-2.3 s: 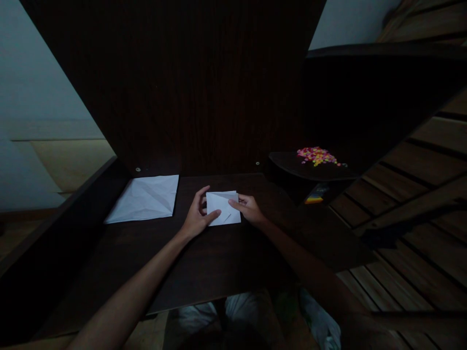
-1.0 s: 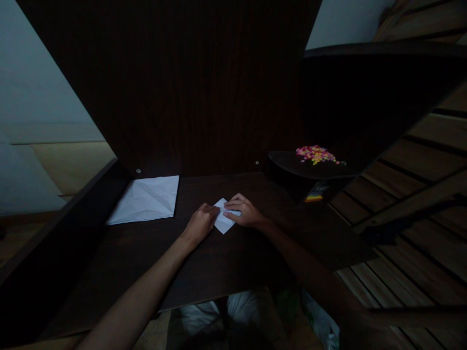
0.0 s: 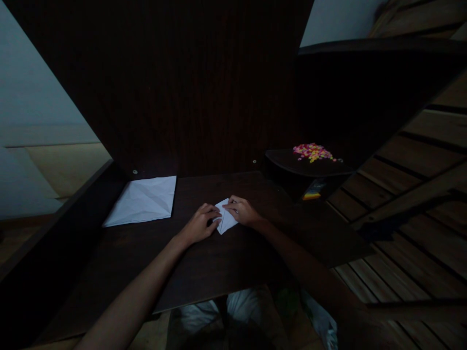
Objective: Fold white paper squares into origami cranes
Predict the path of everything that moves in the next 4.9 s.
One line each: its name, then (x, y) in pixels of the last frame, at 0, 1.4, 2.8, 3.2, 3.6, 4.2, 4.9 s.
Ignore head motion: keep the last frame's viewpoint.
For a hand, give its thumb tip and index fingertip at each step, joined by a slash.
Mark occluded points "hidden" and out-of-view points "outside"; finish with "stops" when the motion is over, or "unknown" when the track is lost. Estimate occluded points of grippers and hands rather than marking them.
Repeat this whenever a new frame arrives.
left hand: (220, 220)/(223, 218) (225, 232)/(227, 211) (222, 223)/(225, 210) (223, 225)/(225, 211) (222, 223)/(223, 212) (221, 217)/(221, 213) (221, 217)/(227, 205)
right hand: (227, 209)/(221, 209) (225, 209)/(222, 209) (227, 210)/(225, 211) (227, 210)/(225, 209) (228, 209)/(228, 203) stops

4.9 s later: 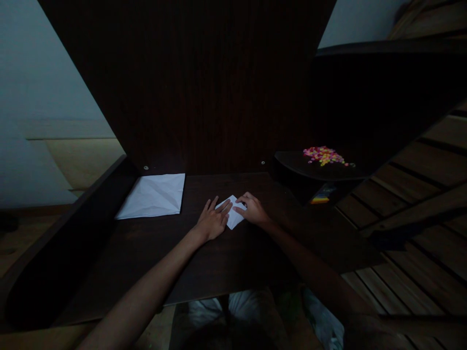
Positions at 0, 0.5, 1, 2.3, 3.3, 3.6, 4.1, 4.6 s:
folded white origami paper: (233, 212) (234, 211) (230, 213) (227, 206) (233, 223) (233, 223) (233, 216) (231, 210)
left hand: (228, 216)/(234, 205) (229, 215)/(227, 200) (223, 213)/(227, 213) (227, 208)/(227, 205) (228, 211)/(230, 219) (230, 211)/(230, 222) (223, 199)/(224, 220) (223, 204)/(224, 204)
right hand: (235, 208)/(235, 204) (236, 207)/(237, 198) (235, 207)/(234, 202) (235, 203)/(237, 193) (236, 208)/(232, 207) (236, 208)/(230, 205) (236, 204)/(237, 205) (236, 205)/(234, 199)

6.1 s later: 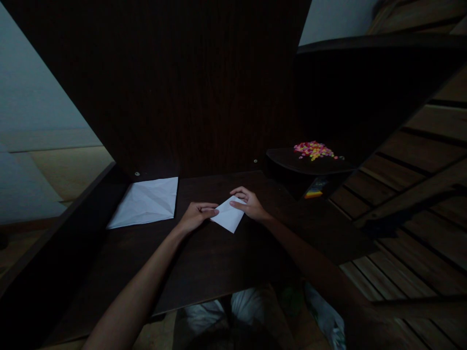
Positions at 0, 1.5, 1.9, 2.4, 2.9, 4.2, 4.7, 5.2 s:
folded white origami paper: (230, 214) (233, 205) (233, 205) (232, 205) (232, 206) (233, 205) (232, 210) (222, 196)
left hand: (220, 212)/(219, 204) (212, 200)/(213, 203) (216, 205)/(212, 204) (213, 204)/(211, 203) (211, 202)/(208, 205) (217, 202)/(217, 207) (220, 207)/(217, 195) (212, 203)/(214, 198)
right hand: (230, 205)/(231, 196) (238, 191)/(239, 191) (238, 190)/(239, 191) (236, 192)/(237, 193) (236, 192)/(238, 193) (238, 191)/(239, 191) (234, 195)/(235, 194) (236, 200)/(230, 184)

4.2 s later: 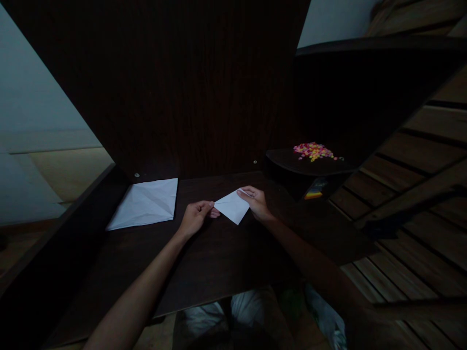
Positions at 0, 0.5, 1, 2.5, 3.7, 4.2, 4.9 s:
folded white origami paper: (233, 206) (232, 211) (222, 197) (225, 204) (226, 204) (225, 210) (225, 216)
left hand: (217, 203)/(217, 208) (219, 208)/(217, 196) (211, 204)/(214, 199) (227, 221)/(225, 214) (228, 230)/(228, 211) (224, 211)/(213, 194) (220, 210)/(221, 203)
right hand: (238, 192)/(239, 192) (234, 196)/(235, 195) (236, 201)/(230, 185) (231, 204)/(230, 194) (232, 201)/(233, 190) (230, 205)/(230, 193) (227, 208)/(225, 203)

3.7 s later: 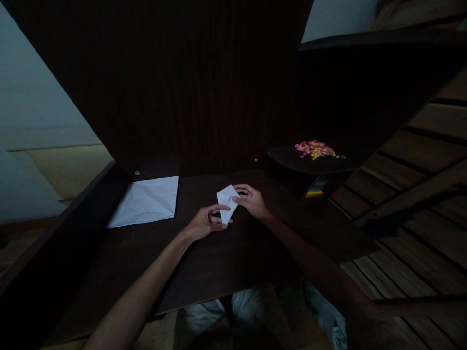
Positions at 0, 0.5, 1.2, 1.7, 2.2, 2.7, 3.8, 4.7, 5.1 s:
folded white origami paper: (227, 202) (226, 208) (226, 215) (224, 217) (226, 218) (225, 217) (229, 219) (224, 211) (224, 210)
left hand: (229, 228)/(229, 210) (225, 209)/(214, 192) (221, 208)/(221, 201) (218, 206)/(220, 203) (220, 206)/(219, 196) (224, 211)/(221, 201) (223, 210)/(223, 200) (220, 205)/(215, 196) (221, 206)/(220, 199)
right hand: (233, 199)/(234, 188) (231, 203)/(231, 191) (228, 206)/(226, 202) (228, 207)/(228, 204) (229, 204)/(228, 200) (227, 209)/(226, 201) (230, 204)/(228, 201) stops

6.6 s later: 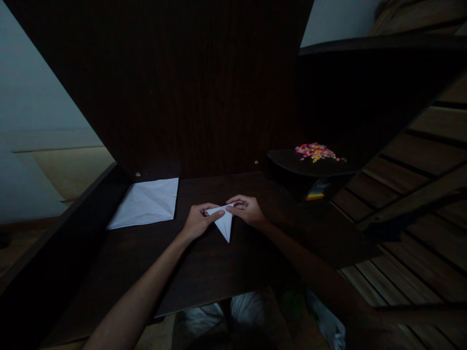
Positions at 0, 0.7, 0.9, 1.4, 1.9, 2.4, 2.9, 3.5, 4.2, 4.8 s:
folded white origami paper: (223, 220) (223, 223) (224, 227) (226, 222) (224, 211) (222, 212) (223, 213) (228, 211) (220, 206) (222, 213)
left hand: (224, 213)/(223, 211) (223, 212)/(223, 213) (224, 215)/(225, 218) (225, 212)/(226, 214) (218, 205)/(220, 206) (219, 204)/(215, 196) (219, 205)/(211, 193) (221, 210)/(220, 208) (211, 201)/(208, 196) (209, 216)/(216, 212)
right hand: (227, 210)/(227, 205) (226, 211)/(226, 210) (225, 214)/(226, 215) (227, 211)/(228, 211) (229, 202)/(229, 202) (226, 207)/(231, 207) (227, 203)/(229, 205) (235, 194)/(236, 198) (233, 203)/(234, 199) (233, 210)/(229, 211)

